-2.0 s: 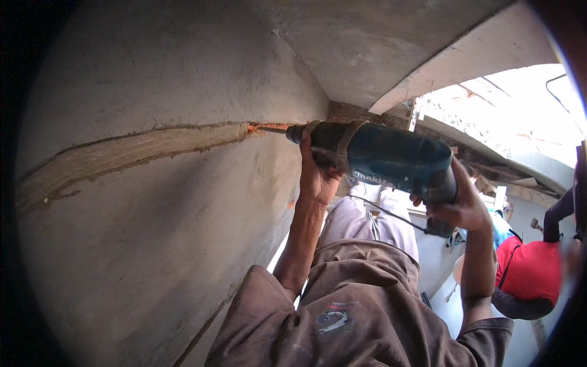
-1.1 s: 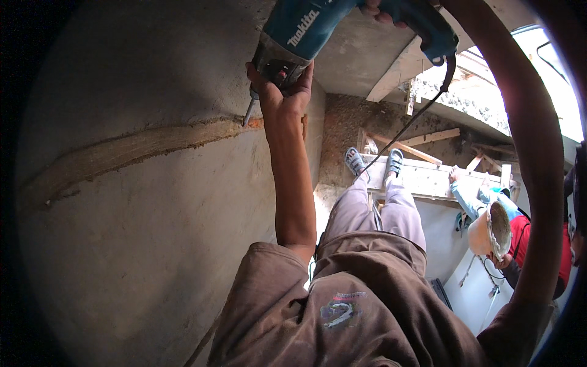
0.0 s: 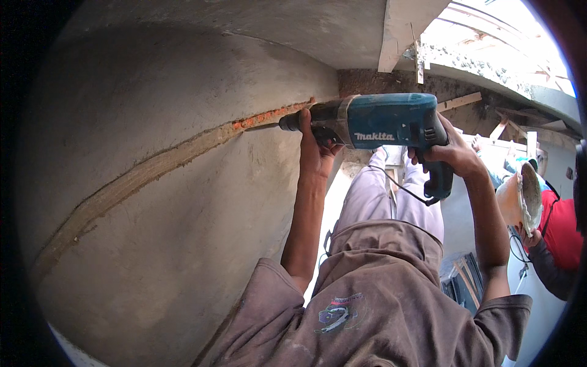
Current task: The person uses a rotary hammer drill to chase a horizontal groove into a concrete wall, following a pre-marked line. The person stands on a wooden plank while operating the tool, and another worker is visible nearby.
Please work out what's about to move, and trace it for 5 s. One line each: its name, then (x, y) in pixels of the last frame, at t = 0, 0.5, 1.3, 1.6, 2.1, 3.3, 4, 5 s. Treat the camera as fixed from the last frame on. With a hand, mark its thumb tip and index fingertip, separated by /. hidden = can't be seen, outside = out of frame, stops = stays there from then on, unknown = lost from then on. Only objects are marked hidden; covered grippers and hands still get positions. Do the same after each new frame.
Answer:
blue Makita rotary hammer drill: (374, 120) (369, 104) (360, 169) (364, 187) (311, 216) (320, 178) (335, 208) (319, 212)
left hand: (303, 112)/(322, 110) (297, 103)/(312, 107) (297, 141)/(316, 139) (289, 158)/(313, 153) (249, 181)/(281, 169) (250, 149)/(281, 137) (264, 174)/(295, 165) (255, 175)/(289, 169)
right hand: (429, 155)/(415, 119) (415, 132)/(405, 98) (399, 215)/(396, 172) (408, 240)/(405, 190) (355, 275)/(355, 218) (375, 238)/(368, 177) (391, 263)/(388, 210) (368, 275)/(364, 217)

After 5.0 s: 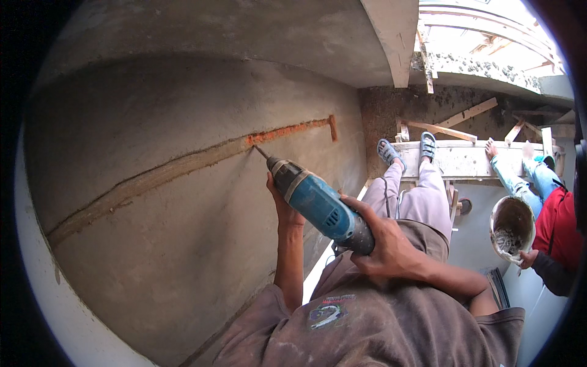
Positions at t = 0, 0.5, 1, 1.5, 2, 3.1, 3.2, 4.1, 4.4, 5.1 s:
blue Makita rotary hammer drill: (316, 200) (294, 194) (308, 192) (283, 85) (251, 82) (301, 203) (288, 203) (320, 199) (309, 185) (324, 200)
left hand: (268, 175)/(296, 169) (259, 169)/(289, 162) (266, 170)/(294, 165) (240, 120)/(261, 106) (235, 119)/(253, 105) (257, 177)/(285, 165) (251, 181)/(278, 166) (263, 173)/(287, 162) (259, 167)/(283, 154) (267, 180)/(292, 167)
right hand: (355, 254)/(346, 196) (337, 246)/(320, 189) (350, 245)/(337, 188) (335, 116)/(315, 58) (293, 162)/(273, 120) (339, 257)/(319, 193) (327, 260)/(304, 197) (363, 253)/(351, 194) (351, 232)/(334, 176) (371, 249)/(353, 189)

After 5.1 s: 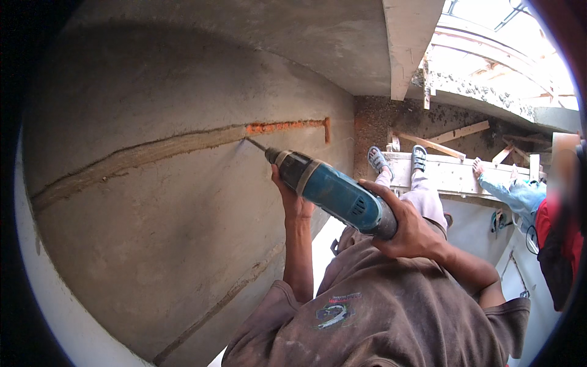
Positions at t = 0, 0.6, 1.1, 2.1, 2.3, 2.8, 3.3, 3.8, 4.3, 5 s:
blue Makita rotary hammer drill: (330, 190) (293, 199) (333, 189) (338, 193) (330, 181) (316, 198) (330, 191) (328, 185) (332, 172) (336, 190)
left hand: (271, 166)/(298, 157) (251, 172)/(282, 160) (271, 165)/(299, 155) (271, 169)/(299, 158) (268, 163)/(295, 150) (260, 172)/(295, 163) (264, 167)/(296, 157) (268, 161)/(296, 154) (267, 151)/(292, 140) (272, 163)/(296, 154)
right hand: (375, 238)/(363, 179) (336, 252)/(322, 194) (378, 238)/(369, 180) (386, 236)/(372, 179) (377, 227)/(363, 168) (368, 249)/(354, 190) (372, 237)/(362, 178) (374, 235)/(363, 177) (382, 222)/(370, 163) (385, 236)/(373, 179)

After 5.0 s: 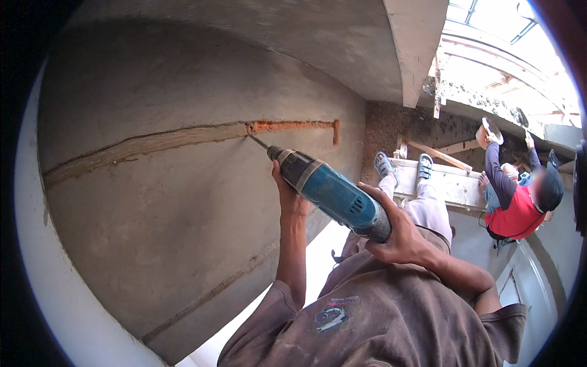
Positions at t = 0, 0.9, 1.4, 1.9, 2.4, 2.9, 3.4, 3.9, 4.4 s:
blue Makita rotary hammer drill: (328, 190) (301, 190) (334, 184) (312, 180) (337, 181) (318, 180) (359, 150) (353, 132) (331, 115)
left hand: (273, 160)/(295, 153) (254, 162)/(285, 155) (272, 155)/(296, 148) (258, 154)/(282, 146) (270, 156)/(294, 148) (261, 154)/(284, 146) (291, 132)/(309, 129) (285, 123)/(304, 122) (270, 113)/(291, 112)
right hand: (370, 239)/(363, 182) (338, 241)/(331, 182) (378, 242)/(370, 181) (350, 234)/(343, 173) (379, 234)/(372, 174) (357, 230)/(350, 171) (409, 195)/(392, 148) (404, 166)/(387, 121) (380, 143)/(363, 104)

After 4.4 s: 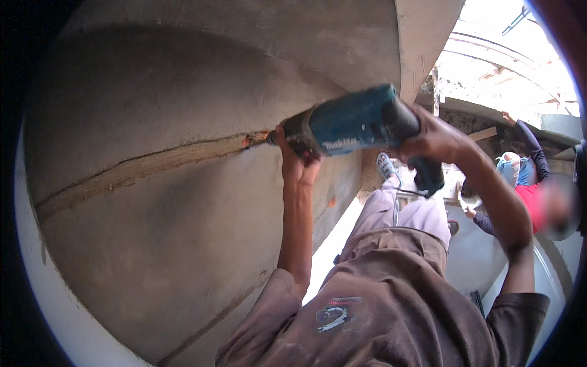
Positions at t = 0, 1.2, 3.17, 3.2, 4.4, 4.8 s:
blue Makita rotary hammer drill: (344, 125) (334, 153) (339, 205) (342, 206) (288, 201) (314, 217)
left hand: (277, 124)/(297, 122) (262, 140)/(289, 127) (286, 173)/(308, 166) (289, 174)/(312, 167) (257, 171)/(291, 165) (264, 182)/(295, 170)
right hand: (401, 156)/(380, 113) (392, 203)/(374, 145) (378, 256)/(378, 208) (378, 258)/(377, 210) (323, 258)/(309, 199) (363, 275)/(345, 219)

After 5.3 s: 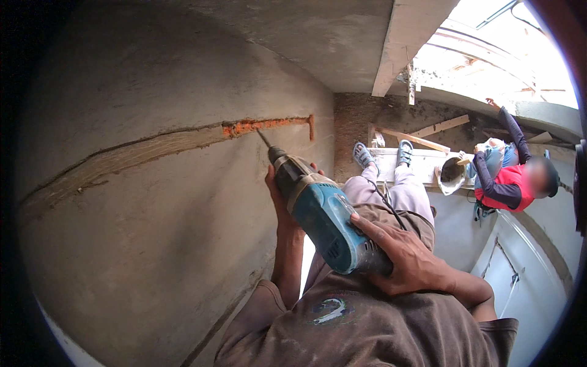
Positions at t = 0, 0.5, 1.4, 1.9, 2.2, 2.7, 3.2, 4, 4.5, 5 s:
blue Makita rotary hammer drill: (317, 211) (283, 210) (298, 202) (315, 206) (298, 195) (277, 221) (286, 193) (337, 196) (369, 217) (389, 247)
left hand: (268, 168)/(301, 162) (237, 172)/(277, 162) (247, 164)/(284, 157) (259, 169)/(299, 163) (245, 165)/(285, 157) (233, 172)/(269, 165) (237, 162)/(278, 154) (293, 166)/(326, 165) (317, 195)/(340, 191) (339, 243)/(358, 233)
right hand: (369, 273)/(354, 212) (335, 276)/(316, 212) (348, 259)/(329, 206) (369, 271)/(358, 211) (348, 259)/(336, 197) (320, 279)/(296, 226) (336, 260)/(323, 187) (385, 257)/(377, 177) (435, 219)/(420, 168) (435, 234)/(418, 193)

